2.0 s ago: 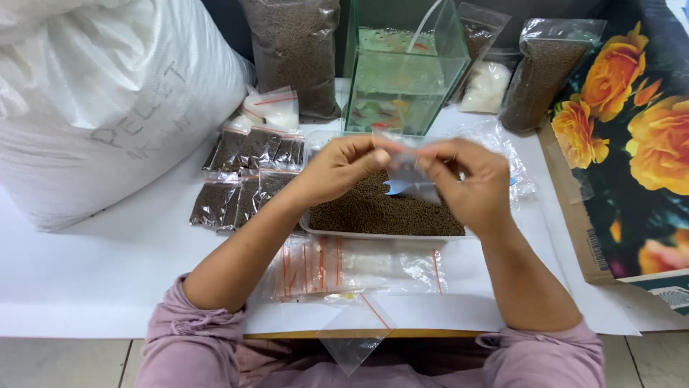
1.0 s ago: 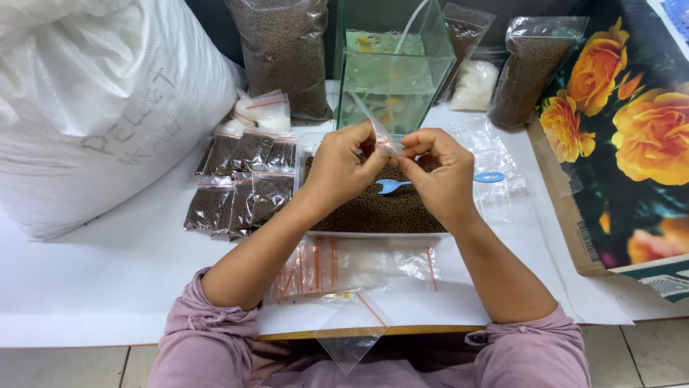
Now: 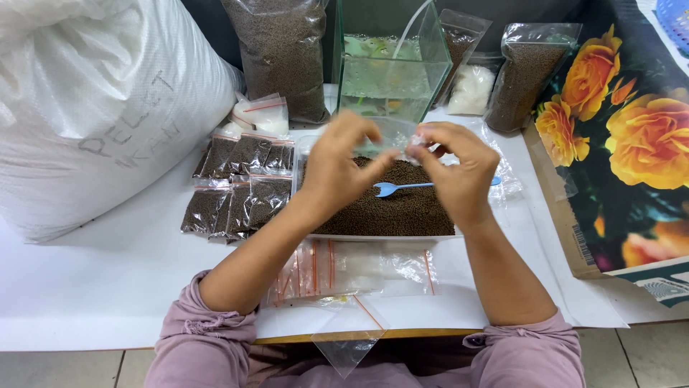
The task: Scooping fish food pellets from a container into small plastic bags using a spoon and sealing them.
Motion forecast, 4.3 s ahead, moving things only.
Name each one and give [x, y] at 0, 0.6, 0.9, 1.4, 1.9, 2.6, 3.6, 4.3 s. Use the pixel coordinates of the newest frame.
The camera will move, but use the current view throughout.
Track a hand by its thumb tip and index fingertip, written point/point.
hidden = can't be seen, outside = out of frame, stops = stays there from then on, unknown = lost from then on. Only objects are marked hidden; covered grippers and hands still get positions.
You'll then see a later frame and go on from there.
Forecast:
small clear zip bag: [394, 137] [395, 135] [392, 132] [386, 153] [379, 168] [379, 162] [385, 145] [376, 150]
left hand: [394, 151]/[382, 138] [366, 129]/[374, 101] [375, 147]/[369, 88] [397, 173]/[400, 126] [391, 200]/[399, 133] [383, 182]/[400, 131] [383, 178]/[402, 108] [388, 171]/[387, 125]
right hand: [405, 146]/[417, 134] [409, 164]/[417, 139] [406, 161]/[414, 131] [389, 169]/[393, 153] [382, 176]/[390, 162] [384, 175]/[386, 156] [399, 156]/[399, 151] [412, 151]/[409, 141]

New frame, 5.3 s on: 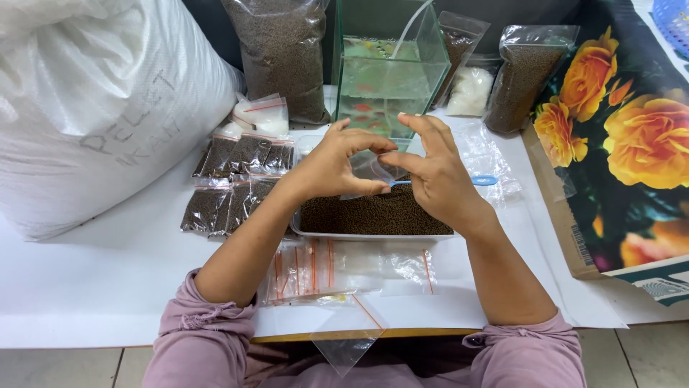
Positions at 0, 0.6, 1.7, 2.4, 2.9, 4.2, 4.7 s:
small clear zip bag: [368, 170] [361, 158] [356, 147] [356, 149] [360, 156] [364, 154] [359, 157]
blue plastic spoon: [426, 182] [424, 181] [422, 180] [424, 170] [432, 152] [418, 189] [432, 169]
left hand: [387, 191]/[395, 149] [379, 175]/[385, 133] [374, 155]/[370, 118] [370, 158]/[367, 121] [374, 163]/[374, 131] [372, 157]/[371, 127] [370, 164]/[372, 135]
right hand: [412, 156]/[383, 159] [426, 182]/[419, 171] [420, 177]/[408, 179] [430, 165]/[420, 167] [446, 151]/[437, 150] [413, 186]/[406, 191] [442, 167]/[430, 165]

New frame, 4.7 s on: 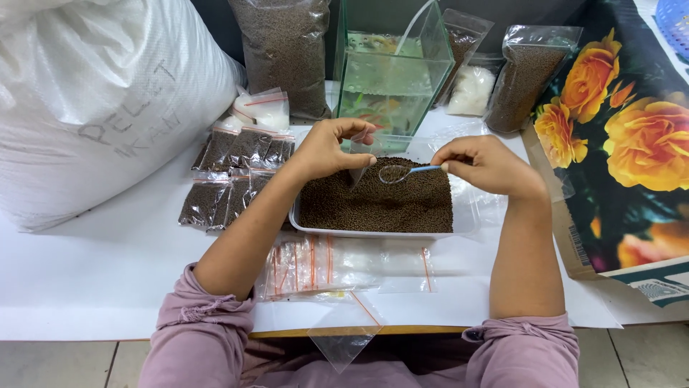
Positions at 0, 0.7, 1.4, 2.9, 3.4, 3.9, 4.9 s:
small clear zip bag: [361, 153] [368, 160] [368, 161] [367, 160] [365, 164] [369, 167] [357, 159]
blue plastic spoon: [434, 167] [432, 140] [420, 137] [433, 168] [448, 145] [428, 139] [436, 149]
left hand: [372, 160]/[374, 132] [376, 171]/[383, 143] [378, 175]/[383, 146] [375, 165]/[382, 138] [374, 171]/[379, 145] [376, 175]/[383, 150] [356, 162]/[365, 138]
right hand: [444, 165]/[432, 163] [441, 145]/[435, 142] [429, 142]/[421, 137] [443, 168]/[429, 166] [464, 149]/[453, 143] [438, 143]/[429, 138] [447, 151]/[434, 147]

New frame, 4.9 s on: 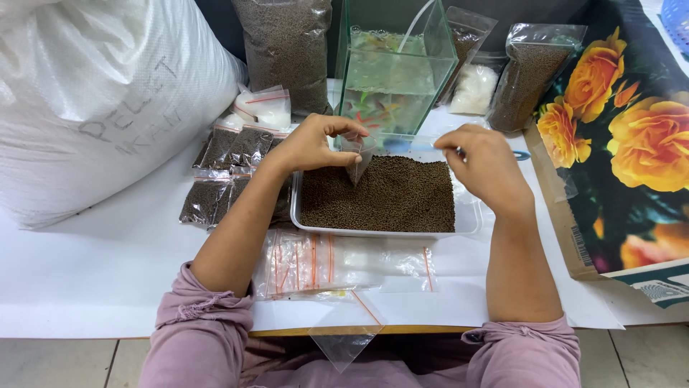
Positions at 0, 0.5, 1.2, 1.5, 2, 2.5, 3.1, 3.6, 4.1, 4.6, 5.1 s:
blue plastic spoon: [438, 148] [425, 170] [418, 136] [416, 135] [414, 134] [420, 130] [426, 164] [422, 134] [411, 132] stops
right hand: [449, 149]/[436, 145] [433, 167]/[421, 165] [429, 141]/[420, 135] [425, 139]/[416, 134] [424, 140]/[416, 133] [435, 135]/[422, 130] [435, 163]/[422, 158] [432, 141]/[425, 134] [420, 138]/[412, 131] [419, 138]/[412, 130] [426, 136]/[416, 130]

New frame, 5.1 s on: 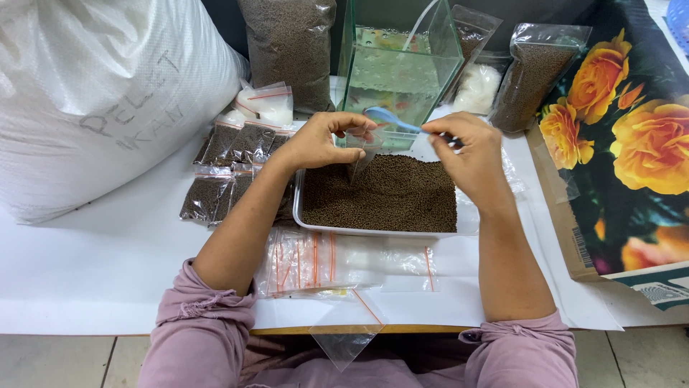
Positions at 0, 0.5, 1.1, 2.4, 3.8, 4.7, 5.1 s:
blue plastic spoon: [420, 129] [416, 190] [434, 148] [417, 134] [430, 145] [414, 136] [417, 132]
left hand: [363, 154]/[374, 129] [360, 149]/[373, 127] [364, 152]/[375, 131] [364, 159]/[376, 135] [363, 157]/[379, 116] [364, 159]/[378, 117] [362, 150]/[374, 110]
right hand: [431, 136]/[422, 130] [417, 188]/[406, 188] [444, 152]/[434, 146] [425, 140]/[418, 131] [439, 153]/[432, 146] [422, 144]/[416, 136] [430, 141]/[421, 133]

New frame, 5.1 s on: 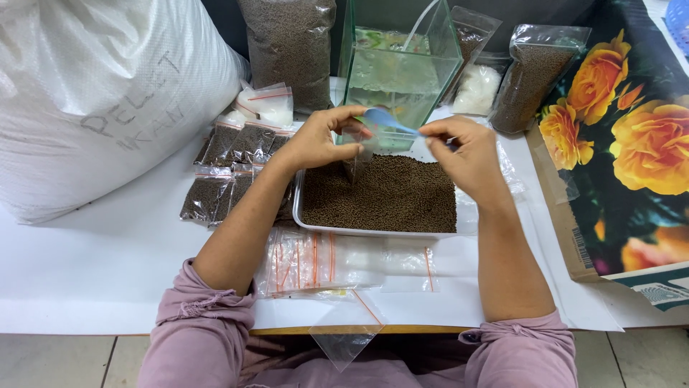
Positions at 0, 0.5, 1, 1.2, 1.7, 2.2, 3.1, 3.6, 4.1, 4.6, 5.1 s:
blue plastic spoon: [417, 133] [407, 198] [429, 167] [431, 163] [432, 159] [421, 134] [412, 137] [415, 191] [429, 160] [425, 140] [413, 136]
left hand: [361, 150]/[374, 111] [365, 155]/[374, 107] [362, 160]/[379, 110] [359, 153]/[380, 109] [361, 159]/[380, 112] [362, 160]/[378, 109] [363, 158]/[379, 107] [361, 157]/[374, 108] [364, 168]/[369, 95] stops
right hand: [429, 141]/[420, 133] [406, 197]/[393, 198] [442, 168]/[430, 163] [442, 165]/[430, 160] [442, 160]/[429, 155] [427, 143]/[422, 135] [421, 143]/[415, 136] [419, 190]/[406, 190] [439, 162]/[428, 156] [434, 148]/[428, 140] [420, 142]/[414, 134]

